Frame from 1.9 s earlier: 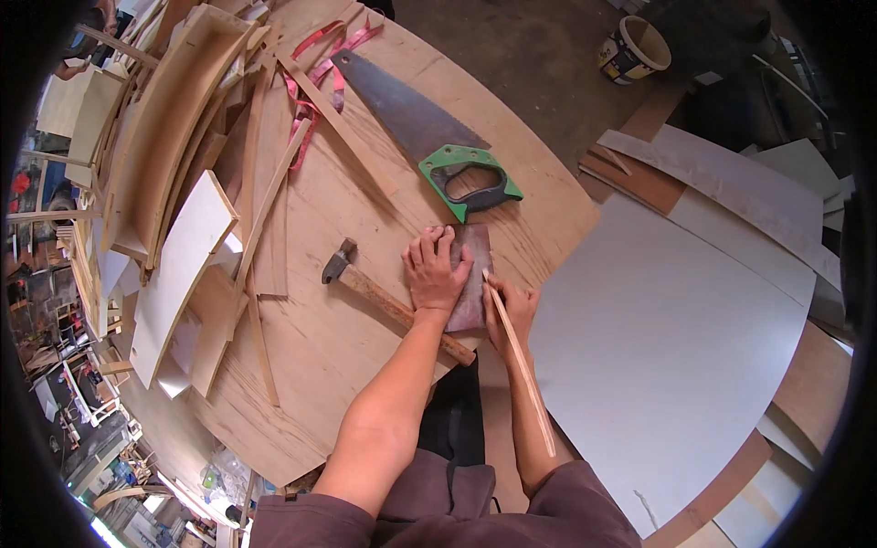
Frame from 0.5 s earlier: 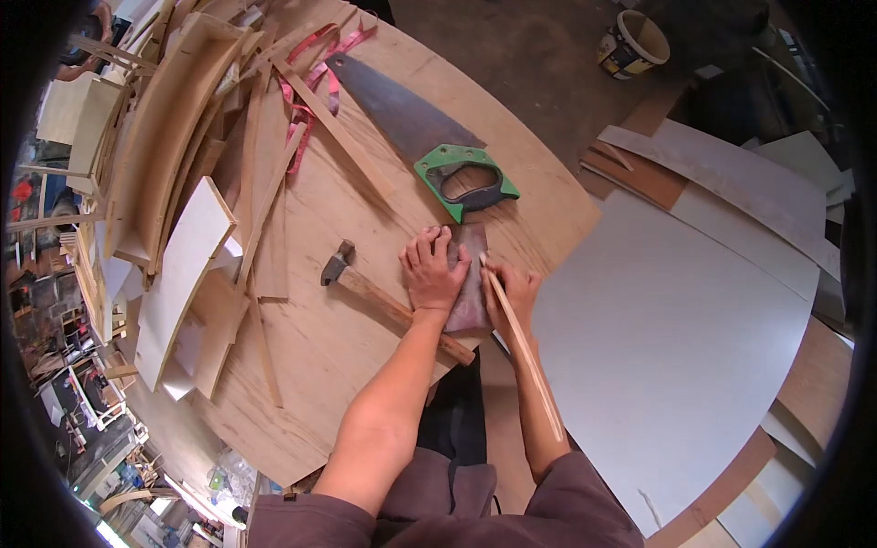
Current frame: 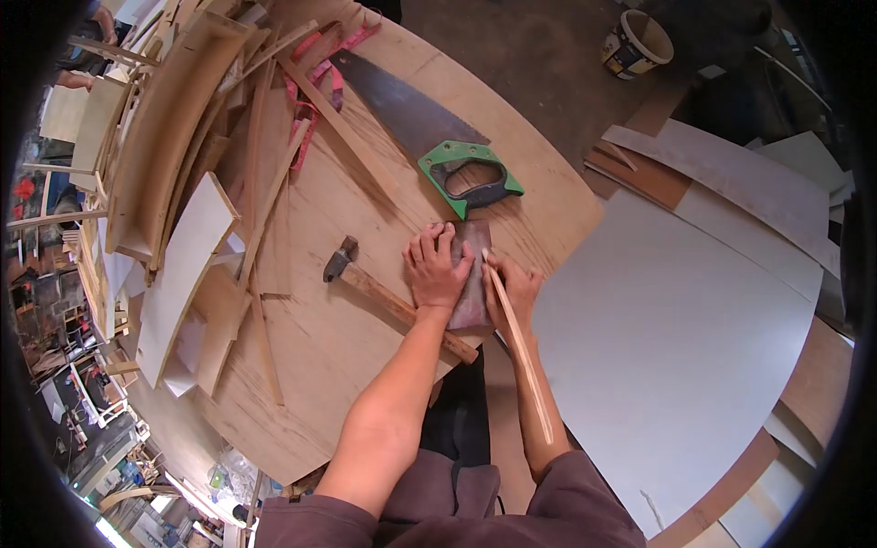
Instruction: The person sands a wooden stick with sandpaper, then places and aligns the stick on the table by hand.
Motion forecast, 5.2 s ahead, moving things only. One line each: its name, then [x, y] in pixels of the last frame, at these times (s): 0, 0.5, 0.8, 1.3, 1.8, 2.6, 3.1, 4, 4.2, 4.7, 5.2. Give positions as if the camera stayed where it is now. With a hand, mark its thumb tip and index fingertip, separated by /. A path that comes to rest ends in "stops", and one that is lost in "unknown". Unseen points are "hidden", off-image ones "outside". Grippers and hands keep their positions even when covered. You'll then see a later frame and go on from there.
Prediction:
short wooden stick: [525, 351] [518, 349] [521, 362] [518, 366] [522, 362] [519, 366] [522, 368] [521, 404] [529, 393] [404, 405] [344, 497]
reddish-brown sandpaper: [469, 275] [468, 275] [468, 275] [467, 275] [466, 275] [467, 274] [468, 274] [468, 294] [424, 302] [258, 404] [247, 456]
left hand: [462, 246]/[450, 229] [462, 245]/[451, 229] [463, 244]/[450, 228] [462, 245]/[449, 229] [464, 247]/[450, 228] [461, 245]/[449, 228] [461, 245]/[450, 228] [470, 257]/[449, 237] [424, 277]/[405, 265] [283, 396]/[261, 385] outside/[287, 518]
right hand: [486, 269]/[490, 261] [486, 265]/[490, 257] [487, 277]/[491, 268] [484, 284]/[490, 277] [484, 280]/[489, 274] [486, 285]/[489, 274] [487, 288]/[492, 279] [498, 326]/[507, 320] [489, 369]/[501, 365] [398, 435]/[414, 399] [353, 507]/[330, 485]

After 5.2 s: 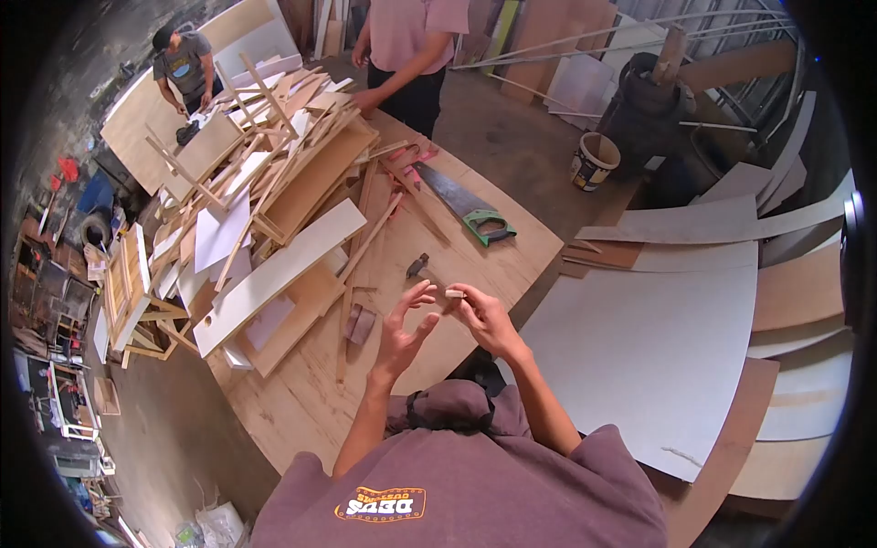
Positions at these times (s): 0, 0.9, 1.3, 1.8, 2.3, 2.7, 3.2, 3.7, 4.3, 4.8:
short wooden stick: [455, 293] [555, 351] [549, 350] [550, 350] [545, 346] [530, 333] [541, 340] [485, 328] [463, 326] [441, 336]
left hand: [437, 313]/[430, 284] [463, 331]/[471, 308] [454, 332]/[456, 315] [452, 335]/[454, 319] [451, 330]/[456, 312] [444, 333]/[441, 318] [453, 342]/[461, 322] [422, 340]/[422, 314] [419, 343]/[422, 323] [445, 347]/[450, 319]
right hand: [460, 299]/[448, 287] [486, 334]/[483, 316] [479, 338]/[476, 317] [480, 339]/[477, 320] [474, 343]/[470, 317] [479, 338]/[479, 319] [475, 345]/[475, 326] [490, 340]/[493, 321] [514, 330]/[522, 311] [479, 342]/[487, 331]

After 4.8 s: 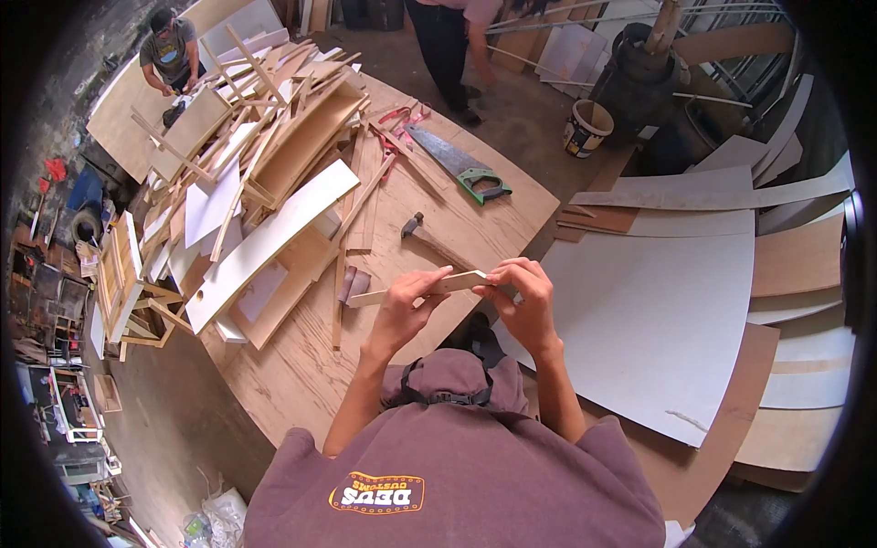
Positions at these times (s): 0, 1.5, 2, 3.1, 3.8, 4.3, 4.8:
short wooden stick: [441, 285] [468, 271] [465, 241] [445, 185] [421, 212] [429, 232] [413, 231]
long wooden stick: [408, 160] [408, 160] [408, 160] [403, 145] [412, 141] [407, 181] [440, 206]
left hand: [445, 297]/[450, 267] [425, 286]/[419, 262] [419, 261]/[410, 239] [444, 219]/[434, 223] [441, 219]/[432, 221] [401, 263]/[397, 256] [369, 293]/[370, 282]
right hand: [481, 289]/[490, 276] [472, 283]/[465, 264] [478, 254]/[464, 236] [435, 194]/[426, 188] [439, 212]/[432, 214] [424, 257]/[403, 245] [412, 246]/[394, 236]

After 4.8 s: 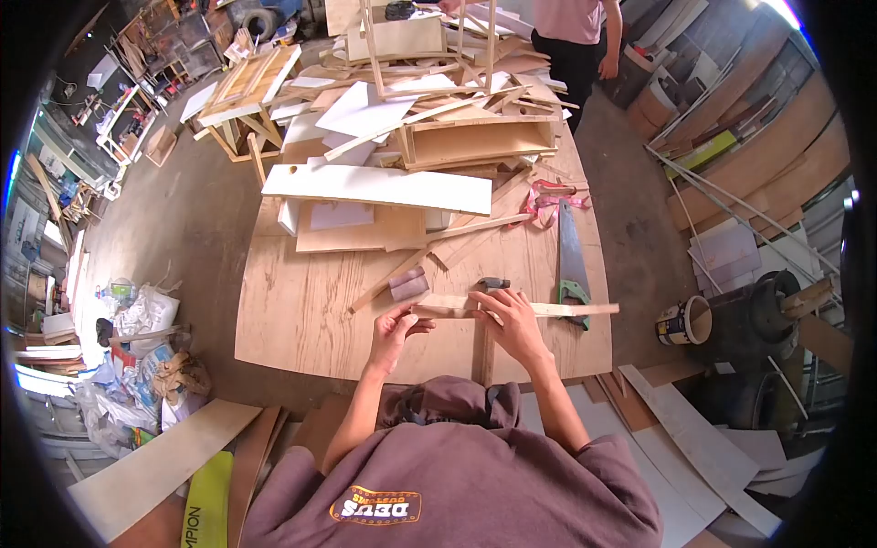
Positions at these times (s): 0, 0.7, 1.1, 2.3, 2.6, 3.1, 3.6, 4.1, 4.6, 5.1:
short wooden stick: [491, 304] [490, 320] [484, 326] [482, 330] [482, 332] [482, 330] [479, 313] [487, 316] [485, 322] [448, 320]
long wooden stick: [528, 311] [541, 325] [536, 327] [527, 316] [532, 313] [537, 316] [542, 310] [545, 314] [545, 322] [552, 322]
left hand: [414, 313]/[423, 303] [423, 324]/[427, 305] [427, 338]/[426, 313] [422, 359]/[431, 336] [419, 366]/[431, 344] [417, 359]/[428, 335] [428, 331]/[426, 304] [427, 325]/[436, 306] [421, 326]/[430, 309] [402, 327]/[410, 309]
right hand: [478, 314]/[473, 293] [488, 334]/[481, 308] [484, 338]/[481, 314] [481, 339]/[480, 319] [481, 341]/[477, 323] [483, 340]/[478, 322] [462, 328]/[459, 306] [456, 330]/[449, 307] [448, 333]/[442, 310] [470, 331]/[472, 313]

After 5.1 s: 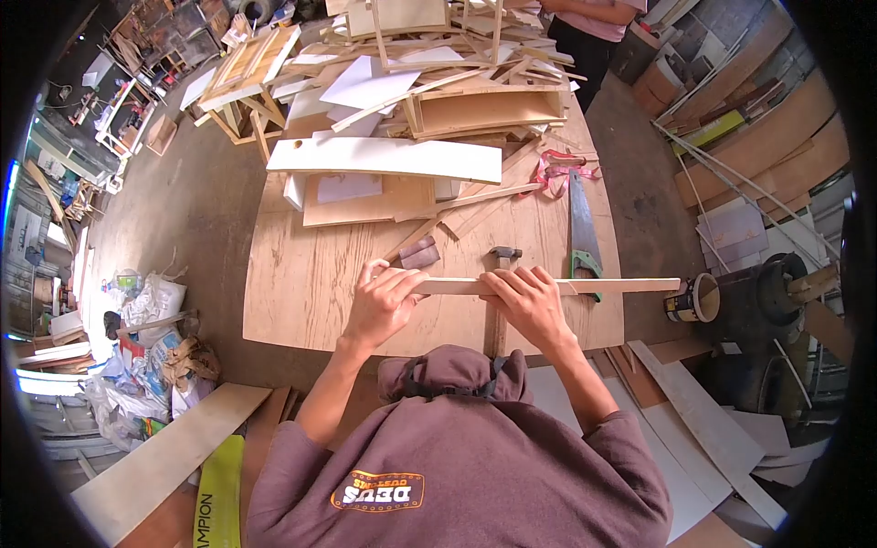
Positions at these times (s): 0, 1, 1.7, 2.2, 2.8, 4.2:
short wooden stick: [463, 286] [396, 283] [417, 291] [452, 296] [543, 284] [535, 299]
long wooden stick: [570, 286] [566, 286] [580, 295] [591, 307] [633, 277] [619, 257]
left hand: [415, 294]/[424, 275] [463, 297]/[469, 277] [445, 305]/[458, 285] [479, 311]/[492, 295] [569, 291]/[572, 279] [553, 296]/[551, 282]
right hand: [486, 297]/[488, 278] [484, 298]/[483, 274] [517, 305]/[523, 289] [525, 314]/[528, 296] [596, 288]/[596, 276] [614, 279]/[614, 266]

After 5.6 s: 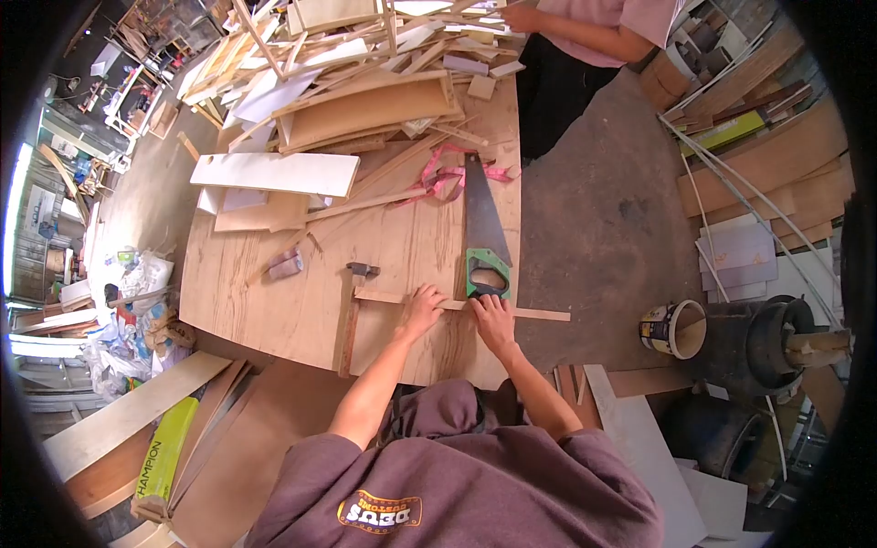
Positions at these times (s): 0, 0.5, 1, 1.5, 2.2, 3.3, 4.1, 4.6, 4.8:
long wooden stick: [518, 312] [509, 311] [498, 311] stops
hammer with wooden handle: [352, 314] [351, 307] [350, 306] [335, 301] stops
left hand: [440, 311]/[447, 298] [380, 309]/[361, 287] [362, 308]/[353, 289] [343, 301]/[341, 285] [363, 299]/[361, 292] stops
right hand: [475, 311]/[472, 299] [454, 315]/[450, 297] [435, 309]/[431, 296] [436, 312]/[433, 299] [423, 307]/[420, 295] stops

